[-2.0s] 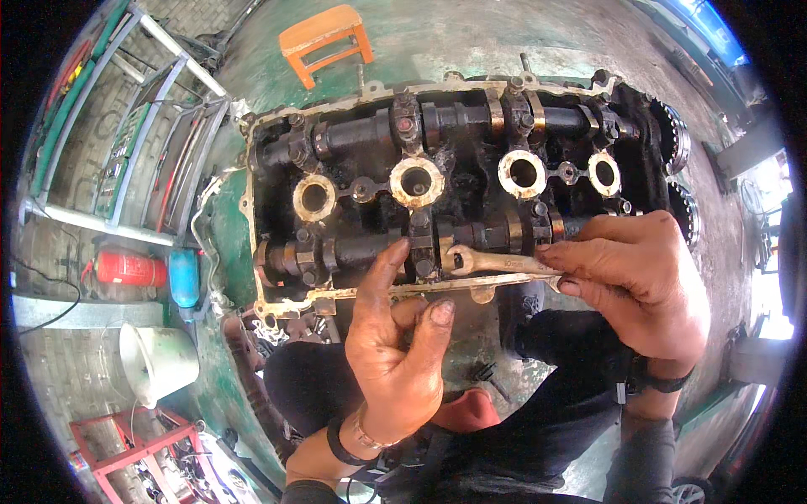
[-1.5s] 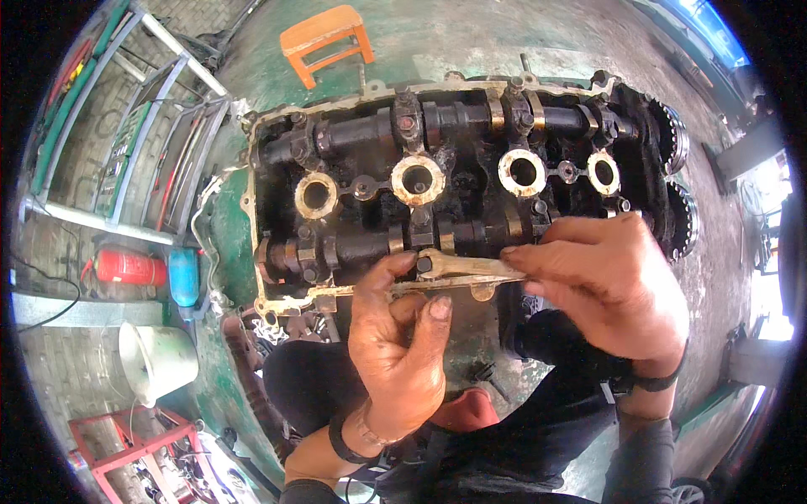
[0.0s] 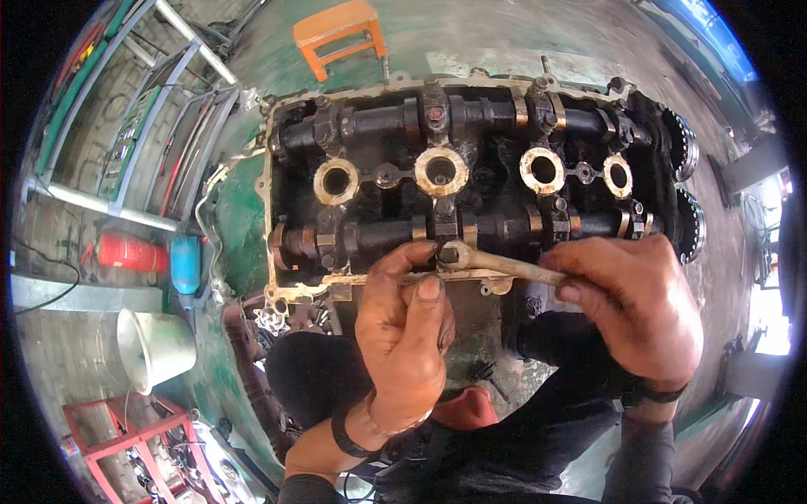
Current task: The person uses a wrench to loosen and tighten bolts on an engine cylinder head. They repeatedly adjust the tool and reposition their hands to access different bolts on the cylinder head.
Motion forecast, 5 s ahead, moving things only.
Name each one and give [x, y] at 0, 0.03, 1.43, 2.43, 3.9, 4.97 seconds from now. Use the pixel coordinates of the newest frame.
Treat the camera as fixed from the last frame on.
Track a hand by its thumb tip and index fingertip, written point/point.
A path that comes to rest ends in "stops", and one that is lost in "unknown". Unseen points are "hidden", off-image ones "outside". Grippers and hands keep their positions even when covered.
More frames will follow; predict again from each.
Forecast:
metal combination wrench: [523, 270] [525, 268] [485, 306] [532, 257] [531, 234] [513, 230]
left hand: [425, 274]/[427, 243] [428, 273]/[428, 244] [416, 270]/[421, 241] [438, 274]/[431, 242] stops
right hand: [560, 306]/[552, 273] [566, 292]/[560, 264] [499, 388]/[482, 333] [570, 271]/[561, 250] [554, 239]/[567, 221] [540, 219]/[555, 207]

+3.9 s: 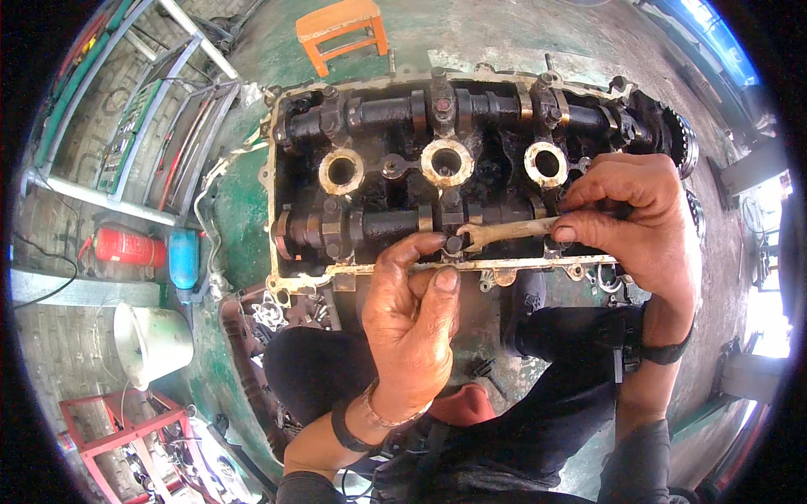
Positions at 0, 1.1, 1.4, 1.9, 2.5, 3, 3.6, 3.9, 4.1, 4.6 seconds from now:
metal combination wrench: [535, 227] [517, 222] [517, 232] [516, 261] [495, 305] [490, 293] [550, 251] [540, 242] [542, 234] [550, 201]
left hand: [449, 266]/[435, 234] [446, 266]/[429, 230] [445, 263]/[428, 227] [444, 266]/[426, 227] [410, 264]/[424, 230] [412, 263]/[424, 230] [443, 269]/[435, 234] stops
right hand: [557, 232]/[570, 214] [543, 212]/[558, 200] [542, 227]/[558, 213] [552, 293]/[554, 262] [521, 394]/[532, 379] [539, 363]/[536, 347] [602, 264]/[600, 246] [596, 250]/[592, 240] [589, 235]/[583, 224] [579, 155]/[577, 139]

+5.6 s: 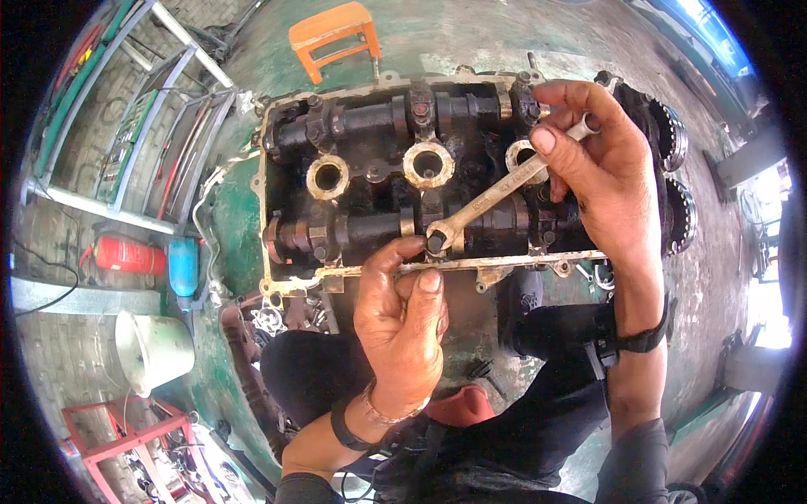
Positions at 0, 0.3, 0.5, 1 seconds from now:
metal combination wrench: [512, 181] [505, 171] [500, 168] [489, 165]
right hand: [529, 133]/[535, 95] [513, 121]/[517, 74] [508, 113]/[511, 73] [484, 116]/[500, 59]

